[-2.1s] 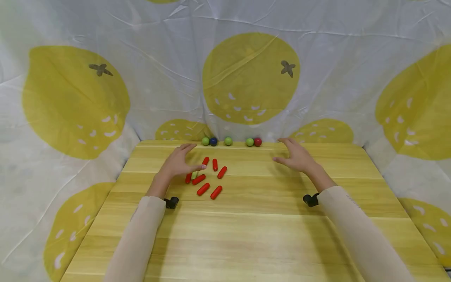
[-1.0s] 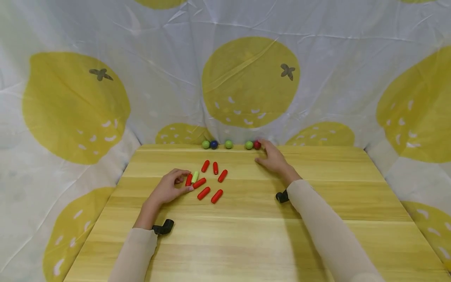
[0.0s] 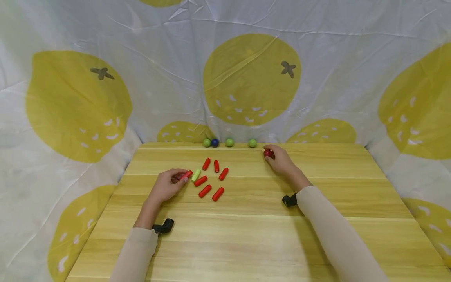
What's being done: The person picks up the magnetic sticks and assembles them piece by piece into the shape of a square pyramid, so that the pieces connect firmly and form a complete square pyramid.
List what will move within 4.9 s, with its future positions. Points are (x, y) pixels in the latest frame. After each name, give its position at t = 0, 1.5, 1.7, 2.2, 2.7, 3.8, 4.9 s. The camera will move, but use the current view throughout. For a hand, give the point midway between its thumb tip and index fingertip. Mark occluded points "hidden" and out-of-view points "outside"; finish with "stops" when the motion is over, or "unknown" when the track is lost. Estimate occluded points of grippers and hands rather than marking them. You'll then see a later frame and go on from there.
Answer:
red magnetic stick: (187, 175) (242, 178) (245, 180) (250, 181) stops
red magnetic ball: (268, 154) (261, 179) (259, 179) (262, 181) (263, 182) stops
green magnetic ball: (206, 143) (206, 143) (206, 143) (206, 143) (206, 143) (206, 143) (201, 154)
left hand: (183, 176) (238, 180) (241, 182) (245, 182) (238, 175) (202, 144) (199, 154)
right hand: (260, 153) (256, 180) (254, 180) (251, 182) stops

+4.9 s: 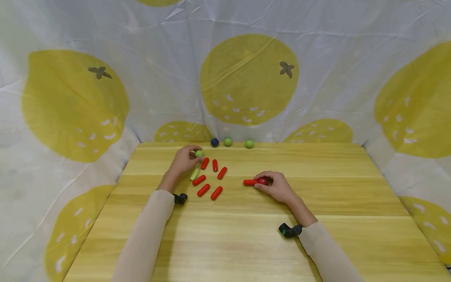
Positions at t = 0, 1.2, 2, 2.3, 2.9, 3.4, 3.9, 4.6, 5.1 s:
red magnetic stick: (250, 183) (250, 182) (253, 187) (254, 188) (264, 193) (264, 191) (265, 189) (260, 186) (260, 186)
red magnetic ball: (263, 182) (263, 181) (265, 187) (267, 191) (271, 200) (267, 202) (267, 200) (262, 197) (262, 197)
green magnetic ball: (199, 154) (237, 181) (242, 184) (244, 184) (255, 181) (260, 179) (263, 177) (258, 175) (258, 174)
light green magnetic stick: (195, 174) (195, 174) (195, 174) (195, 174) (195, 172) (195, 171) (194, 167) (230, 171) (241, 174)
left hand: (197, 154) (233, 183) (239, 185) (241, 185) (204, 166) (192, 172) (191, 168) (224, 172) (236, 175)
right hand: (250, 184) (250, 182) (247, 185) (244, 186) (250, 181) (254, 179) (258, 176) (253, 173) (253, 173)

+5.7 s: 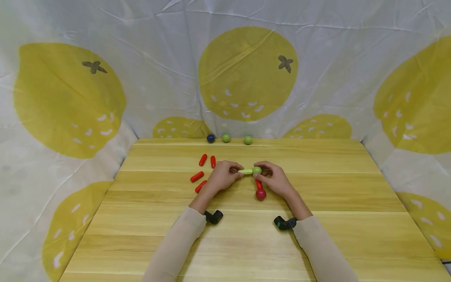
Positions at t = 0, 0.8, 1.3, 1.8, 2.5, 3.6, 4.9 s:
red magnetic stick: (259, 184) (260, 186) (260, 187) (260, 188) (261, 188) (262, 188) (264, 198)
red magnetic ball: (261, 194) (261, 197) (261, 197) (262, 198) (262, 198) (263, 198) (256, 208)
light green magnetic stick: (245, 172) (248, 172) (248, 173) (248, 174) (248, 174) (249, 174) (260, 180)
blue magnetic ball: (211, 138) (211, 138) (211, 138) (210, 139) (204, 144) (236, 174) (252, 174)
left hand: (239, 172) (231, 167) (208, 146) (208, 139) (203, 144) (234, 176) (223, 170)

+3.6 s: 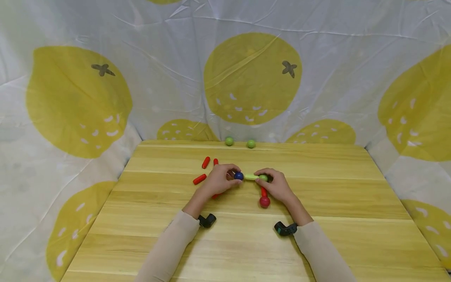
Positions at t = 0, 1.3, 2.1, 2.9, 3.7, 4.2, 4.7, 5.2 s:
red magnetic stick: (264, 191) (266, 202) (262, 205) (257, 203) (253, 202) stops
red magnetic ball: (265, 201) (258, 211) (249, 210) (244, 205) (239, 203) stops
green magnetic ball: (264, 179) hidden (273, 202) (270, 202) (266, 202) stops
light green magnetic stick: (252, 177) (262, 183) (268, 191) (266, 190) (264, 190) (263, 190) (262, 193) (263, 194)
blue magnetic ball: (239, 176) (255, 177) (262, 179) (262, 177) (262, 177) (262, 177) (262, 181) (263, 180)
red magnetic stick: (199, 179) hidden (200, 179) (209, 171) (243, 175) (249, 177) stops
left hand: (237, 178) (226, 172) (195, 180) (204, 174) (238, 177) (244, 179) (244, 180) (236, 165)

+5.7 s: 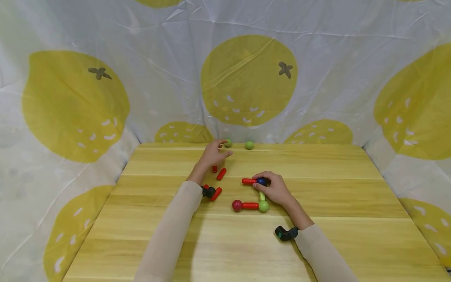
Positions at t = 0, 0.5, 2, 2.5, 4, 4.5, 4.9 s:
green magnetic ball: (228, 143) (227, 143) (231, 171) (234, 179) (238, 184) stops
left hand: (225, 148) (225, 146) (229, 172) (231, 182) (217, 168) (202, 160) (199, 162)

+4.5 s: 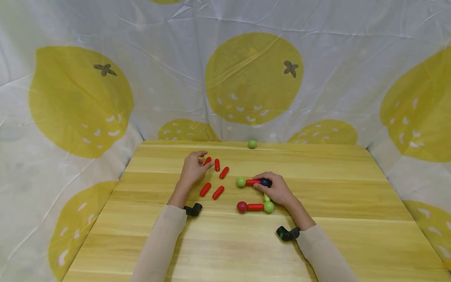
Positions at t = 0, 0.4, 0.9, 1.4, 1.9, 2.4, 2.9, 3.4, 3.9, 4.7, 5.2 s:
red magnetic stick: (207, 162) (207, 162) (213, 172) (230, 187) (238, 191) stops
left hand: (206, 158) (203, 160) (212, 173) (226, 187) (234, 190) (236, 191) (237, 191) (237, 192) (235, 190) (210, 180) (201, 188)
right hand: (249, 183) (249, 183) (249, 183) (250, 183) (250, 183) (250, 183) (249, 190) (248, 192) (257, 193) stops

